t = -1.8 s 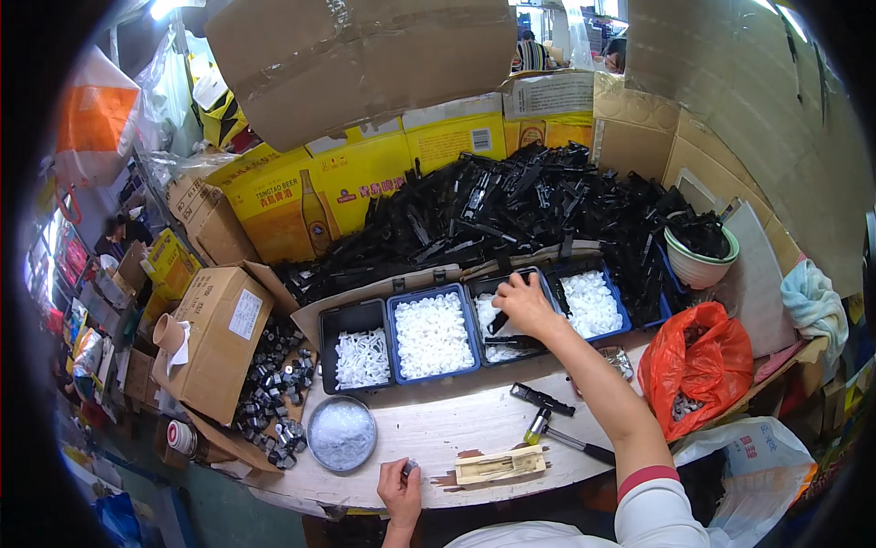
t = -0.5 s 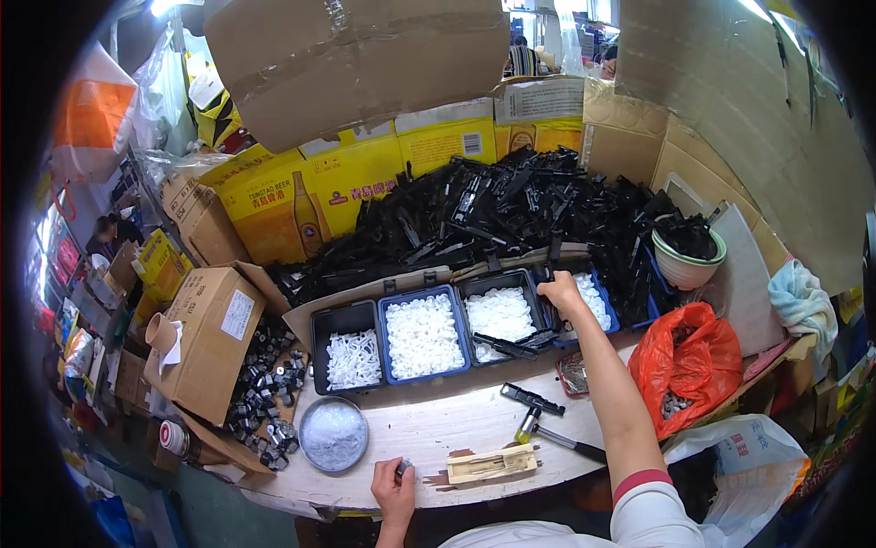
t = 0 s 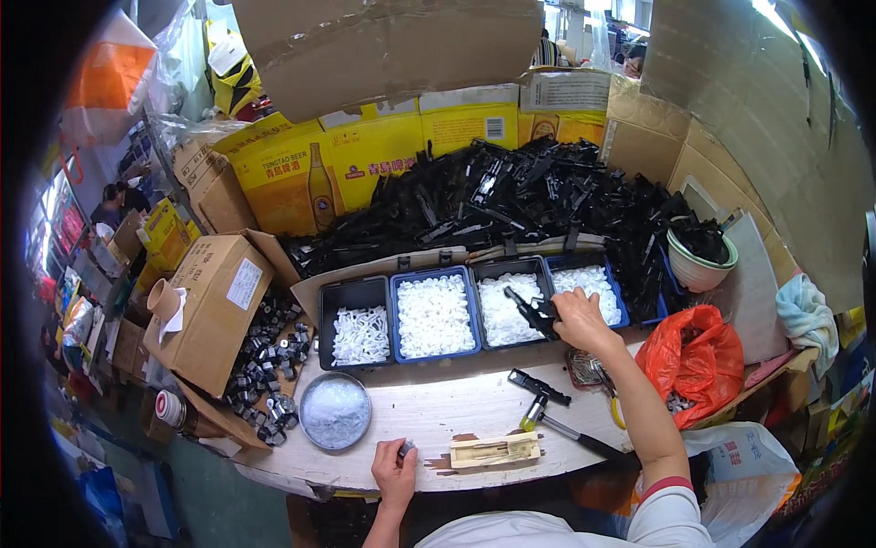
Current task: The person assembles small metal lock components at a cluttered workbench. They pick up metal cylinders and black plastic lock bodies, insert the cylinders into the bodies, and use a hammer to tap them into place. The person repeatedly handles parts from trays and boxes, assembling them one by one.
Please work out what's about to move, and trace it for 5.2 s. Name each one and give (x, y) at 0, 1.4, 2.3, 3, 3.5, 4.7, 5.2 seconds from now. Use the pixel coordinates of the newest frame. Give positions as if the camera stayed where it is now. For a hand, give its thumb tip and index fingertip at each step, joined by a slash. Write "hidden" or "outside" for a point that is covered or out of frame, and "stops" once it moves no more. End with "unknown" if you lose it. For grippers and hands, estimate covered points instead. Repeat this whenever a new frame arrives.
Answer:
small metal cylinder: (405, 448) (406, 447) (422, 430) (451, 413) hidden hidden hidden
black plastic lock body: (527, 311) (523, 334) hidden hidden hidden hidden hidden
left hand: (413, 451)/(405, 443) (414, 451)/(406, 442) (429, 433)/(423, 424) (450, 419)/(447, 412) (448, 413)/(445, 407) (440, 410)/(438, 400) (445, 418)/(441, 408)
right hand: (557, 328)/(555, 311) (534, 335)/(533, 331) (454, 325)/(451, 308) (433, 193)/(429, 183) (381, 190)/(382, 191) (420, 201)/(425, 199) (417, 196)/(422, 195)

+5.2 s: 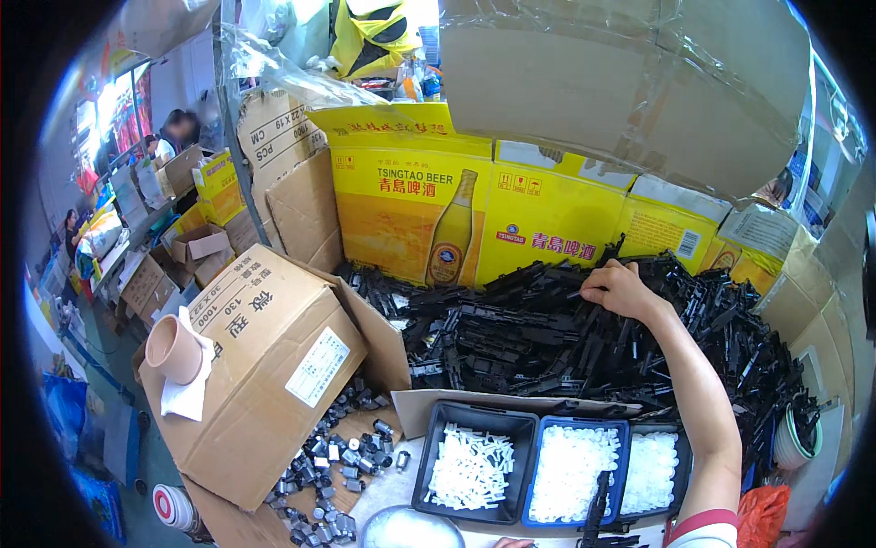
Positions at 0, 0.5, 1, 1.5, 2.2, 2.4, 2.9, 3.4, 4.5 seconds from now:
bunch of black plastic lock bodies: hidden hidden (508, 281) (529, 238) (505, 259) (492, 261) (436, 293) (431, 290) (647, 447)
right hand: (585, 298)/(587, 296) (583, 286)/(582, 266) (523, 275)/(518, 268) (534, 259)/(532, 246) (509, 277)/(502, 262) (495, 276)/(491, 263) (446, 315)/(455, 297) (446, 312)/(448, 291) (659, 477)/(655, 437)

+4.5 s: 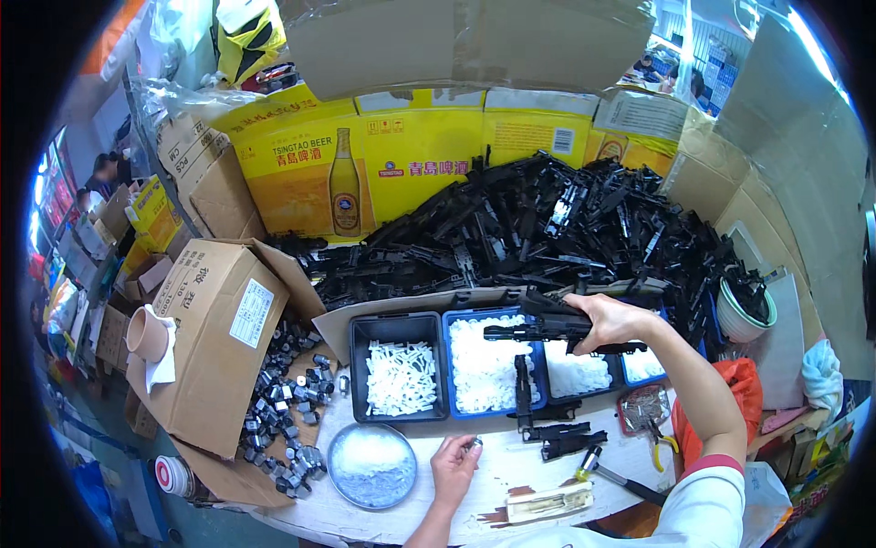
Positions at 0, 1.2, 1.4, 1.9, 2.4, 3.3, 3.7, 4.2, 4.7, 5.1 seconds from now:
bunch of black plastic lock bodies: (550, 323) (561, 348) stops
bunch of black plastic lock bodies: hidden hidden hidden hidden (352, 262) (394, 187) (406, 165) (433, 165) (493, 258) (513, 314)
left hand: (479, 448)/(476, 439) (488, 458)/(482, 447) (490, 461)/(485, 453) (490, 459)/(484, 450) (490, 462)/(484, 452) (488, 462)/(483, 452) (483, 459)/(479, 446) (480, 453)/(474, 439) stops
right hand: (577, 353)/(564, 316) (368, 298)/(357, 282) (404, 256)/(399, 238) (449, 208)/(445, 199) (355, 278)/(366, 255) (388, 192)/(380, 189) (404, 160)/(386, 159) (432, 167)/(409, 161) (506, 283)/(475, 261) (531, 317)/(509, 294)

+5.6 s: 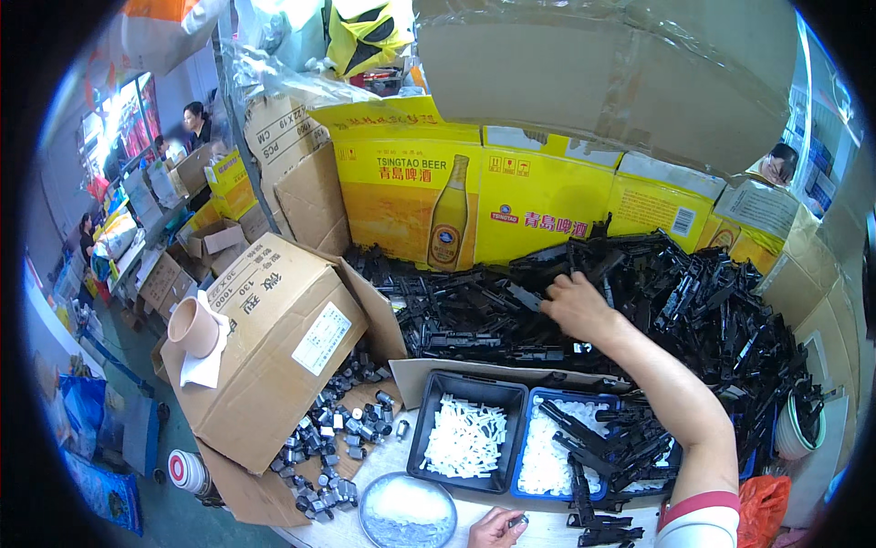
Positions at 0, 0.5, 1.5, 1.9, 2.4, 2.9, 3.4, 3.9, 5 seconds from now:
small metal cylinder: (517, 521) (512, 521) (520, 522) (521, 521) (522, 521) (520, 519) (522, 516) (516, 511) (508, 498)
bunch of black plastic lock bodies: hidden hidden hidden (472, 286) (481, 296) (473, 302) (474, 256) (545, 259) (591, 430)
left hand: (513, 524)/(511, 509) (509, 525)/(507, 510) (519, 529)/(517, 514) (519, 527)/(517, 513) (519, 527)/(517, 514) (519, 525)/(518, 511) (521, 523)/(521, 508) (522, 516)/(521, 507) (517, 506)/(516, 496)
right hand: (558, 314)/(550, 310) (628, 313)/(616, 297) (490, 327)/(497, 297) (497, 327)/(497, 307) (489, 331)/(488, 297) (494, 324)/(483, 297) (489, 297)/(482, 256) (566, 311)/(544, 239) (618, 497)/(618, 493)

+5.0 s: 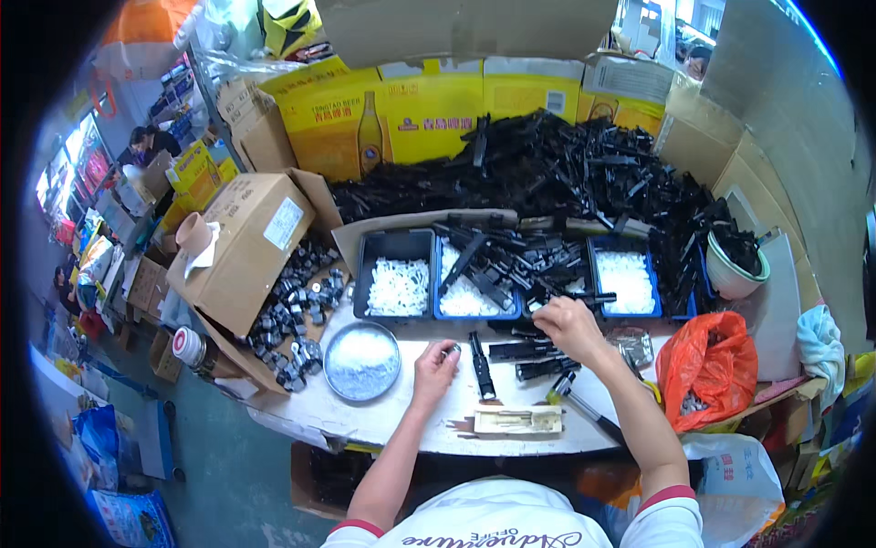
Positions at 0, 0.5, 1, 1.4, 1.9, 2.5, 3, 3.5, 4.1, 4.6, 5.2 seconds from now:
small metal cylinder: (449, 349) (445, 389) (476, 396) (461, 383) (456, 400) (472, 415) (489, 418) stops
black plastic lock body: hidden (544, 371) (544, 371) (537, 369) (515, 371) (495, 418) (505, 419) (512, 419) stops
black plastic lock body: (482, 367) (469, 367) (465, 362) (454, 348) stops
yellow-tipped hammer: (586, 407) (586, 407) (587, 408) (595, 409) (606, 411) stops
small white plastic gear: hidden hidden hidden hidden hidden hidden hidden hidden hidden (463, 286) (483, 373)
left hand: (457, 354)/(456, 347) (451, 394)/(446, 382) (473, 400)/(471, 392) (464, 391)/(459, 379) (458, 408)/(455, 395) (475, 423)/(473, 408) (485, 418)/(483, 410) (477, 397)/(476, 391) (458, 292)/(454, 288) (462, 284)/(458, 281) (481, 375)/(486, 367)
right hand: (538, 323)/(538, 320) (490, 398)/(477, 386) (586, 414)/(588, 404) (552, 373)/(548, 364) (518, 387)/(504, 377) (508, 424)/(499, 410) (515, 417)/(509, 410) (552, 396)/(551, 389) (613, 351)/(617, 344) (634, 371)/(639, 363) (611, 346)/(609, 345)

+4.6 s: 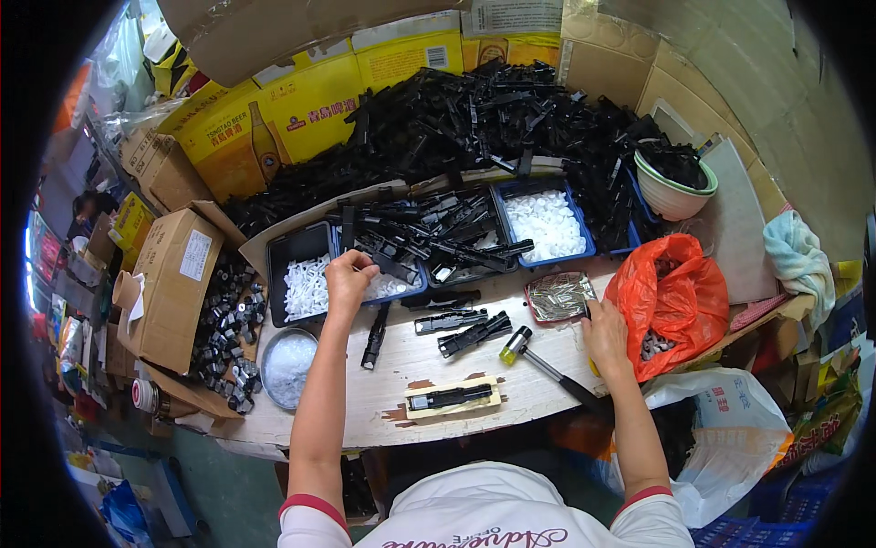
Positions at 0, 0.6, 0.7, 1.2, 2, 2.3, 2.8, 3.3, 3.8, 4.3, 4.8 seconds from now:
black plastic lock body: hidden hidden hidden hidden hidden hidden hidden (468, 261) (490, 271) (494, 298) (494, 298)
small white plastic gear: (375, 269) (405, 355) (418, 366) (441, 393) (432, 394) (433, 393) hidden hidden hidden hidden hidden
small white plastic gear: hidden hidden hidden hidden hidden hidden hidden hidden hidden (455, 265) (469, 367)
left hand: (373, 267)/(369, 265) (402, 358)/(406, 348) (415, 372)/(417, 360) (440, 399)/(437, 379) (429, 401)/(430, 387) (427, 398)/(427, 384) (437, 399)/(434, 386) (458, 294)/(463, 288) (457, 279)/(468, 272) (459, 259)/(462, 257) (459, 369)/(465, 362)
right hand: (583, 320)/(588, 311) (551, 298)/(549, 297) (555, 298)/(553, 296) (448, 385)/(449, 382) (443, 394)/(443, 390) (446, 393)/(448, 391) (453, 394)/(445, 391) (558, 303)/(558, 298) (561, 298)/(555, 296) (561, 296)/(558, 294) (481, 363)/(477, 357)

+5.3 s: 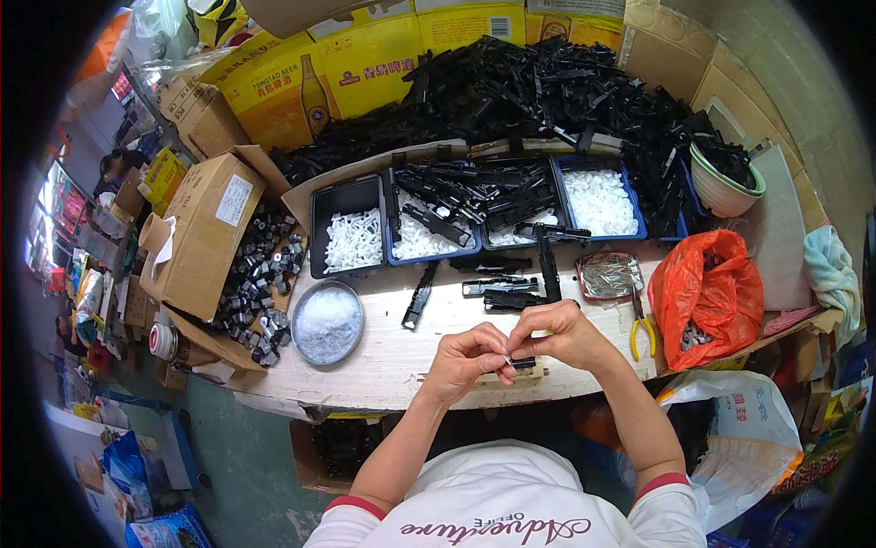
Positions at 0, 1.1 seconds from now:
small white plastic gear: (506, 359) (484, 367)
left hand: (500, 357)/(504, 353) (487, 378)/(486, 358)
right hand: (515, 352)/(510, 344) (502, 374)/(496, 368)

